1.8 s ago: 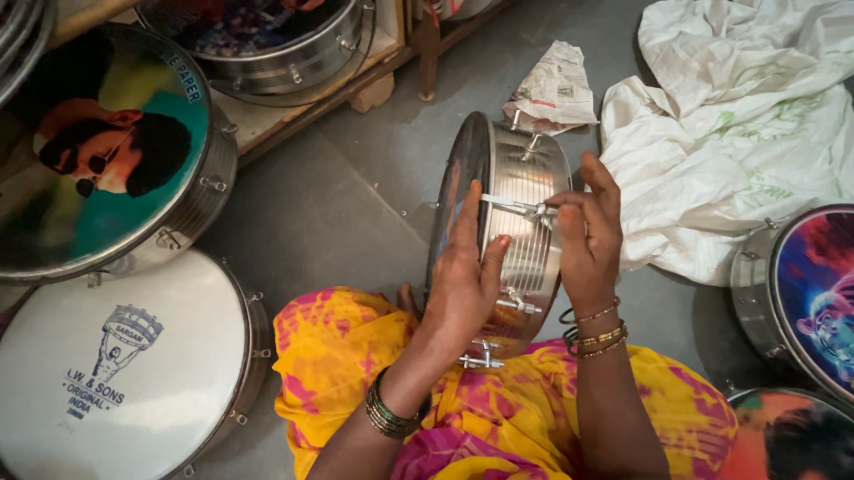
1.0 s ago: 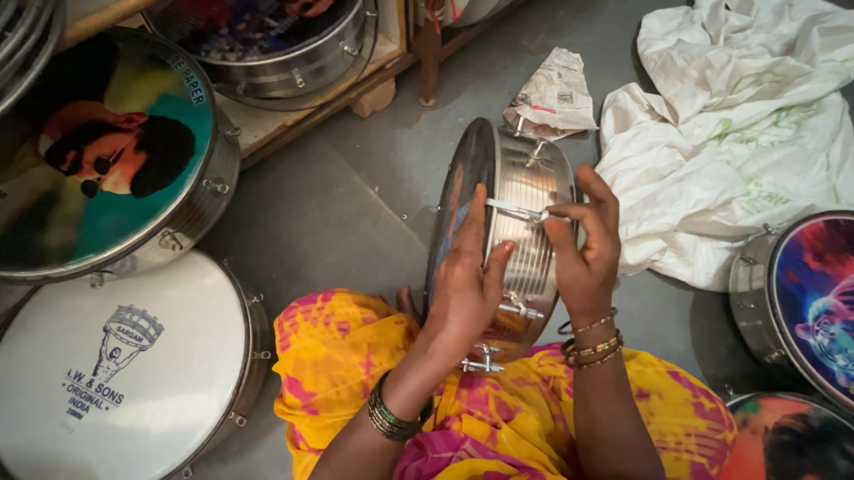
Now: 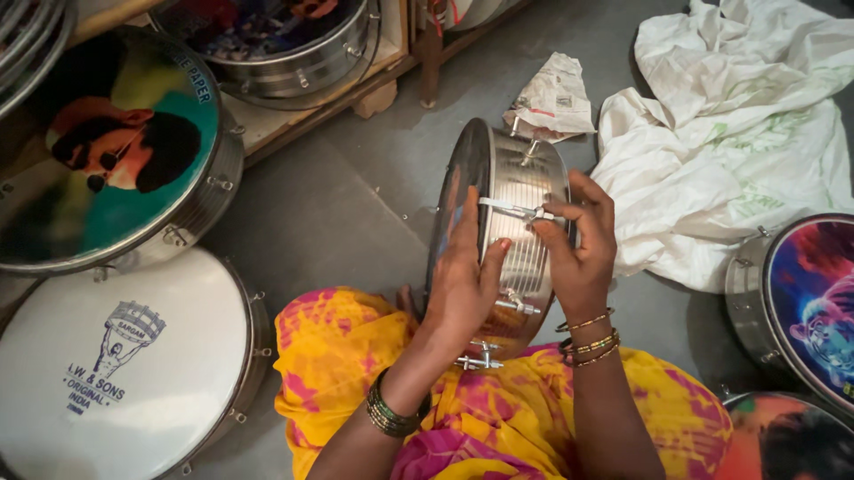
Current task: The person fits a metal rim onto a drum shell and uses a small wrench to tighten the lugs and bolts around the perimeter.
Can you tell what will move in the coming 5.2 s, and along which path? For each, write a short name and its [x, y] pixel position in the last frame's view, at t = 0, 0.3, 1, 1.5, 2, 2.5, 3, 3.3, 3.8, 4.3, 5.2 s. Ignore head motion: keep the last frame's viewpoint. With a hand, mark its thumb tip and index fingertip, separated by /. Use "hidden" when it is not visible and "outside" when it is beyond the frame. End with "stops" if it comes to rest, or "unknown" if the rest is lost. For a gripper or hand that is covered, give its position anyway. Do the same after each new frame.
steel drum with printed head and rim: [500, 240] [500, 241] [516, 241] [553, 237] [531, 247] [480, 225] [505, 223] [489, 217] [491, 217] [494, 223] [459, 227]
metal hook bolt with nut: [518, 209] [515, 209] [525, 215] [526, 299] [501, 344] [473, 284] [492, 283] [474, 280] [479, 278] [487, 280] [483, 284]
metal hook bolt with nut: hidden hidden hidden hidden hidden hidden hidden hidden hidden [569, 256] [473, 195]
left hand: [505, 240]/[470, 189] [504, 241]/[472, 191] [511, 244]/[481, 201] [510, 299]/[484, 232] [486, 287]/[473, 242] [442, 230]/[427, 200] [469, 217]/[460, 180] [449, 217]/[435, 184] [452, 218]/[436, 187] [459, 217]/[443, 180] [462, 221]/[437, 184]
right hand: [538, 223]/[547, 209] [542, 218]/[547, 213] [517, 231]/[488, 228] [535, 234]/[502, 228] [559, 231]/[522, 222] [559, 225]/[555, 211] [530, 288]/[547, 283] [557, 290]/[559, 288] [550, 293]/[559, 294] [587, 244]/[592, 237] [453, 178]/[454, 160]

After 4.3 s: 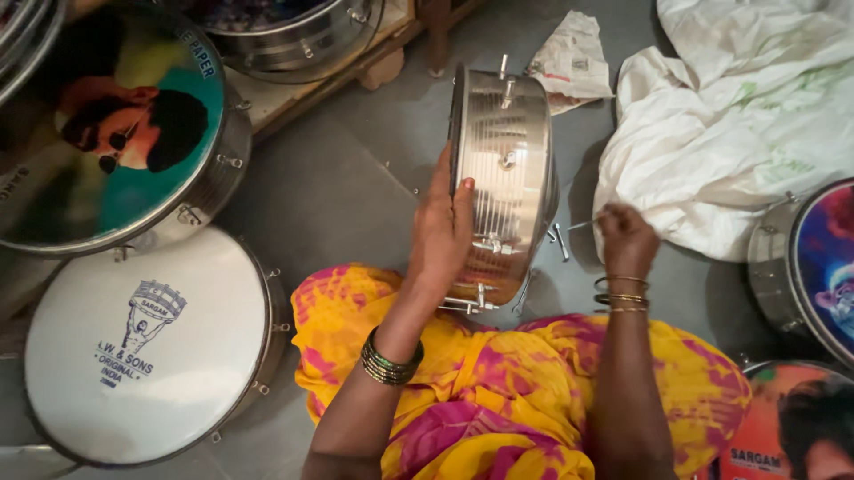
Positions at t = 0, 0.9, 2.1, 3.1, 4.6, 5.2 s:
steel drum with printed head and rim: [502, 187] [464, 191] [474, 183] [512, 149] [525, 162] [497, 152]
metal hook bolt with nut: [494, 247] [490, 250] [506, 252] [538, 228] [513, 227] [476, 228]
metal hook bolt with nut: [582, 225] [478, 154] [510, 155] [562, 141] [548, 145] [498, 142]
left hand: [464, 181]/[448, 142] [467, 184]/[441, 145] [491, 185]/[455, 136] [536, 79]/[492, 42] [529, 80]/[501, 44] [489, 79]/[467, 41]
right hand: [601, 213]/[606, 205] [457, 135]/[457, 116] [541, 147]/[540, 124] [387, 276]/[385, 238] [364, 258]/[366, 242] [429, 307]/[429, 299]

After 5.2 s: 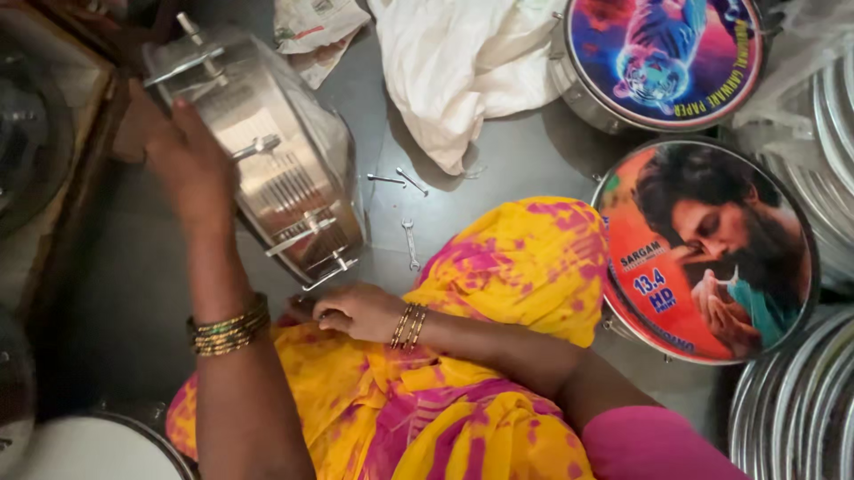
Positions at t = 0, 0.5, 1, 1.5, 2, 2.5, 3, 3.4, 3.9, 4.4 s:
steel drum with printed head and rim: [260, 157] [269, 188] [276, 177] [261, 176] [266, 175] [270, 177] [265, 177] stops
metal hook bolt with nut: [300, 236] [313, 286] [324, 240] [313, 244] [320, 247] [324, 251] [315, 251] stops
metal hook bolt with nut: [254, 148] [279, 217] [293, 154] [284, 164] [285, 167] [283, 171] [279, 167] [274, 170] stops
left hand: [180, 100]/[128, 76] [203, 173]/[148, 146] [260, 193]/[199, 159] [259, 206]/[202, 177] [267, 208]/[213, 184] [271, 211]/[216, 188] [262, 213]/[206, 186] stops
right hand: [323, 327]/[321, 320] [351, 276]/[337, 268] [343, 142]/[332, 127] [326, 148]/[320, 133] [320, 147]/[317, 138] [319, 158]/[314, 144] [308, 164]/[310, 140] [310, 158]/[304, 143] [379, 162]/[322, 134] [357, 160]/[317, 136]

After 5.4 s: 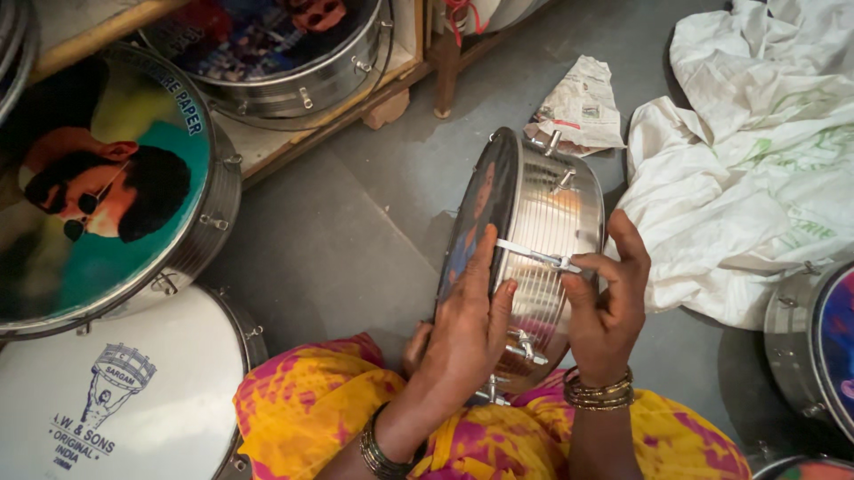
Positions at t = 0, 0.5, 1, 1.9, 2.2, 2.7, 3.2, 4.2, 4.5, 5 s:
steel drum with printed head and rim: [523, 260] [523, 262] [522, 268] [522, 271] [521, 265] [524, 261] [527, 260] [513, 277] stops
metal hook bolt with nut: [524, 352] [526, 353] [523, 352] [527, 348] [524, 343] [529, 347] [531, 347] [492, 341] [501, 365] [495, 379]
metal hook bolt with nut: [538, 256] [538, 256] [534, 256] [543, 254] [543, 257] [545, 257] [549, 257] [535, 245] [541, 279] [539, 293]
left hand: [511, 286]/[483, 229] [511, 285]/[484, 230] [509, 283]/[482, 226] [514, 278]/[489, 224] [514, 281]/[490, 226] [516, 283]/[494, 228] [519, 283]/[499, 231] [520, 174]/[486, 131] [519, 210]/[489, 162] [504, 225]/[482, 179]
right hand: [563, 275]/[579, 262] [560, 274]/[576, 261] [568, 271]/[570, 260] [564, 337]/[589, 294] [529, 356]/[544, 350] [541, 357]/[552, 343] [541, 356]/[548, 346] [539, 345]/[541, 335] [549, 294]/[563, 280] [545, 299]/[553, 292]

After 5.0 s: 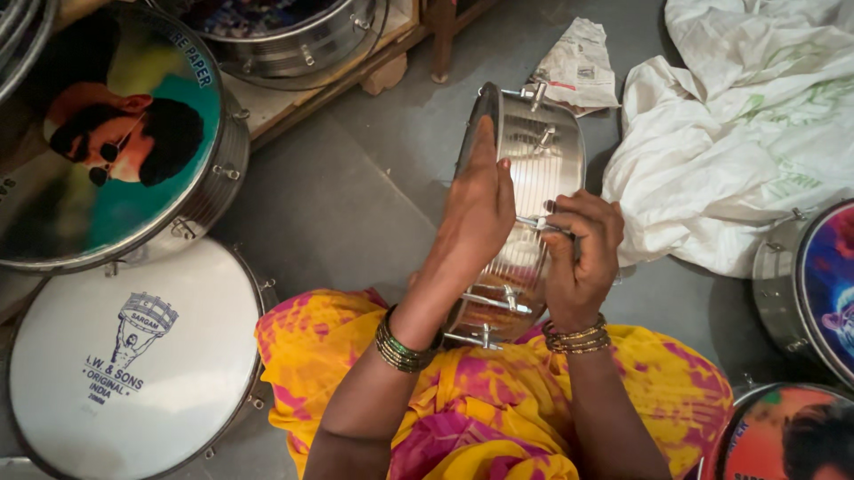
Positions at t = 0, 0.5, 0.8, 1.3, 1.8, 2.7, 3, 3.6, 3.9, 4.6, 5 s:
steel drum with printed head and rim: [515, 213] [500, 221] [504, 215] [522, 226] [513, 205] [513, 187] [524, 193] [523, 198] [517, 196] [513, 191] [509, 188]
metal hook bolt with nut: [498, 303] [460, 314] [469, 317] [481, 344] [484, 300] [488, 262] [500, 260] [506, 251] [508, 247] [504, 242] [512, 242]
metal hook bolt with nut: [536, 223] [480, 239] [484, 245] [522, 115] [511, 85] [515, 73] [517, 69] [508, 64] [508, 62] [495, 58] [489, 55]
metal hook bolt with nut: hidden hidden hidden hidden hidden hidden [636, 188] [530, 143] [539, 128] [570, 145] [569, 134]
left hand: [504, 161]/[483, 120] [452, 178]/[439, 131] [450, 190]/[432, 142] [467, 258]/[446, 213] [473, 209]/[445, 152] [482, 157]/[458, 106] [500, 155]/[479, 105] [515, 161]/[522, 122] [515, 150]/[519, 140] [494, 141]/[496, 104] [497, 139]/[497, 99]
right hand: [542, 227]/[550, 221] [567, 222]/[561, 224] [517, 240]/[492, 241] [521, 226]/[499, 227] [550, 202]/[534, 209] [565, 257]/[577, 260] [632, 193]/[631, 179] [574, 117]/[567, 104] [538, 140]/[535, 113] [591, 154]/[591, 136] [580, 137]/[591, 139]

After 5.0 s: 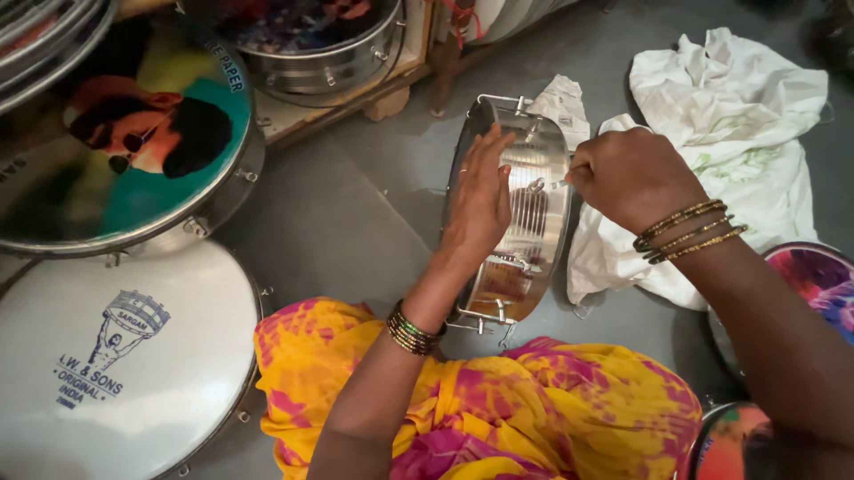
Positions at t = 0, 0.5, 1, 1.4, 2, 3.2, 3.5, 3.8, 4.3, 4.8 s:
steel drum with printed head and rim: [512, 213] [501, 214] [500, 213] [497, 211] [512, 217] [535, 218] stops
metal hook bolt with nut: [512, 263] [514, 264] [515, 265] [512, 262] [518, 268] [547, 268] [551, 268] [553, 268] [548, 271] [547, 272]
metal hook bolt with nut: [504, 99] [495, 101] [493, 98] [487, 100] [506, 104] [541, 106] [546, 103] stops
metal hook bolt with nut: [567, 171] [539, 186] [542, 184] [552, 185] [526, 185] [550, 191] stops
left hand: [504, 170]/[508, 136] [504, 173]/[508, 136] [506, 178]/[511, 134] [495, 172]/[501, 135] [526, 181]/[514, 151] [538, 194]/[513, 146] [544, 203]/[523, 152] [531, 206]/[521, 152] [526, 208]/[518, 153] [531, 202]/[519, 149]
right hand: [577, 174]/[585, 176] [550, 167]/[560, 168] [546, 152]/[564, 161] [581, 184]/[566, 180] [547, 198]/[560, 175] [581, 200]/[580, 187] [585, 200]/[587, 187] [579, 206]/[591, 189] [588, 210]/[578, 190] [568, 204]/[576, 189]

